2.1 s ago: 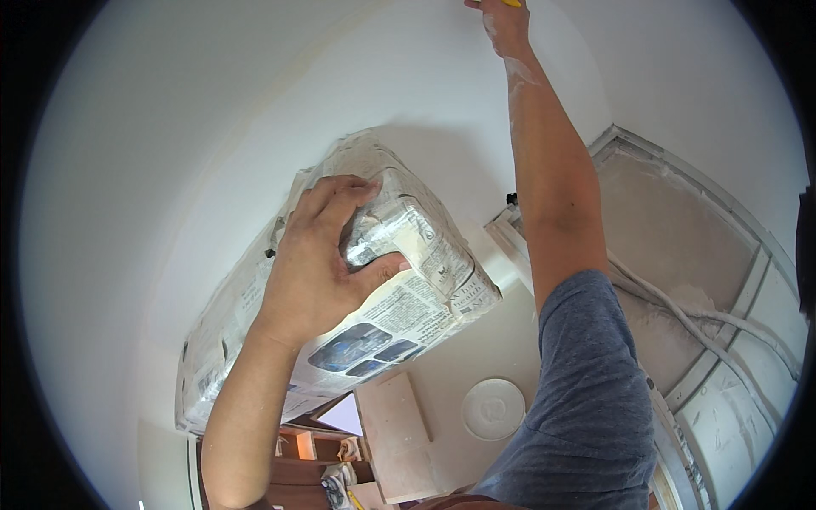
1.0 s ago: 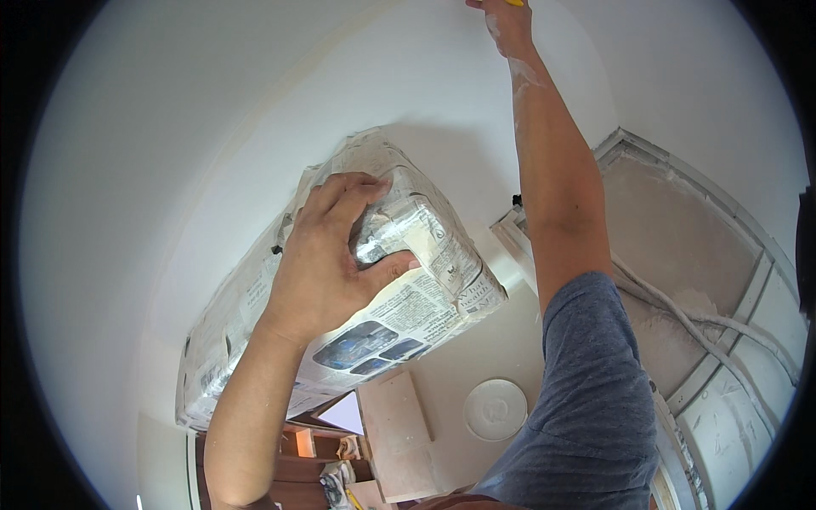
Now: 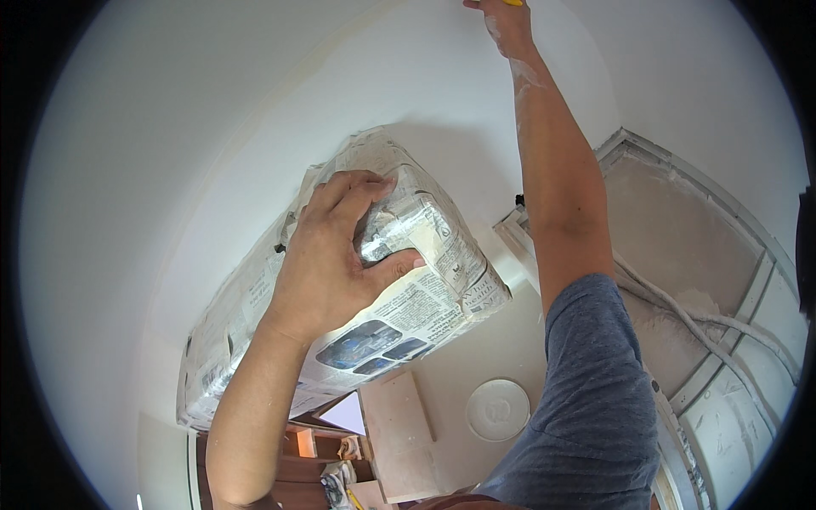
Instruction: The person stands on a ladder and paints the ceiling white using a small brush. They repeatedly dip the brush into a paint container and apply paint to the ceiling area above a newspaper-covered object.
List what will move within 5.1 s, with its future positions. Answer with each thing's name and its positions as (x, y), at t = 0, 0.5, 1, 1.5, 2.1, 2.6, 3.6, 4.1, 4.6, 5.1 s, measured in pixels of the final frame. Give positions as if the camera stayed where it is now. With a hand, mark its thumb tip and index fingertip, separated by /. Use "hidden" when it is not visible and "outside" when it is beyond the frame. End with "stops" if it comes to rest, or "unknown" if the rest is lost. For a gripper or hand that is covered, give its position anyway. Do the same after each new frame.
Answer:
small paintbrush with yellow and blue handle: (510, 3) (511, 2) (508, 2) (506, 2) (503, 1) (502, 1) (522, 25) (527, 28) (504, 10) (498, 8)
right hand: outside outside outside outside outside outside (531, 18)/(518, 10) (521, 23)/(519, 22) (503, 6)/outside (494, 3)/outside

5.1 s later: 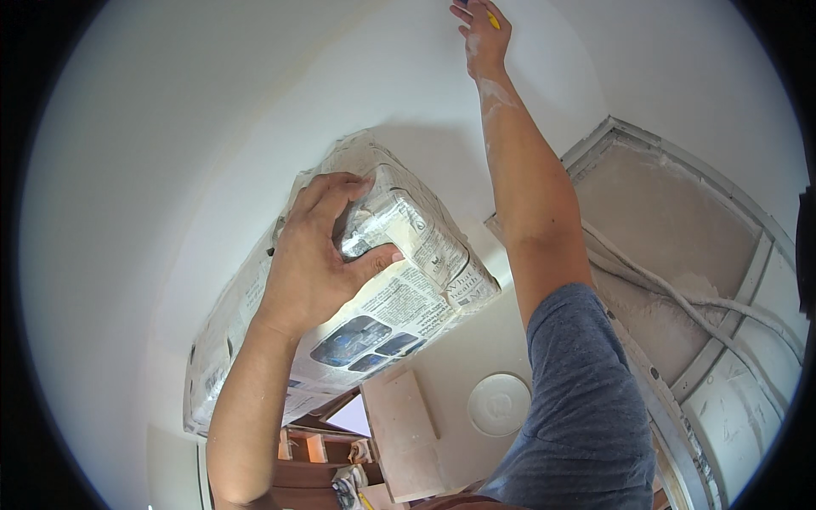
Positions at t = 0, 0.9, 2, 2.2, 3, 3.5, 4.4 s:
small paintbrush with yellow and blue handle: (474, 5) (477, 8) (476, 7) (476, 7) (468, 9) (466, 11) (456, 11)
right hand: (470, 0)/outside outside outside outside outside outside outside

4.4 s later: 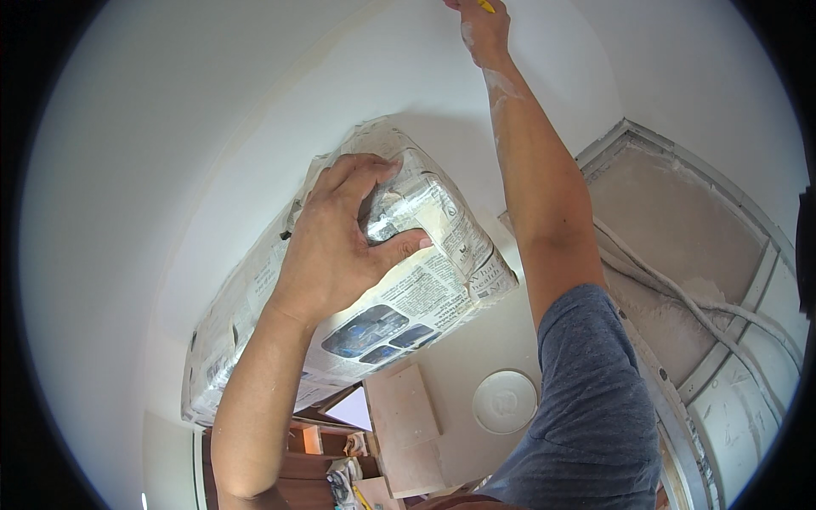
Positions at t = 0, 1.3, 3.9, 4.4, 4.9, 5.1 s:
small paintbrush with yellow and blue handle: (481, 4) (464, 4) (665, 385) (652, 376) stops
right hand: outside outside (647, 389)/(647, 371) (642, 389)/(644, 378) stops

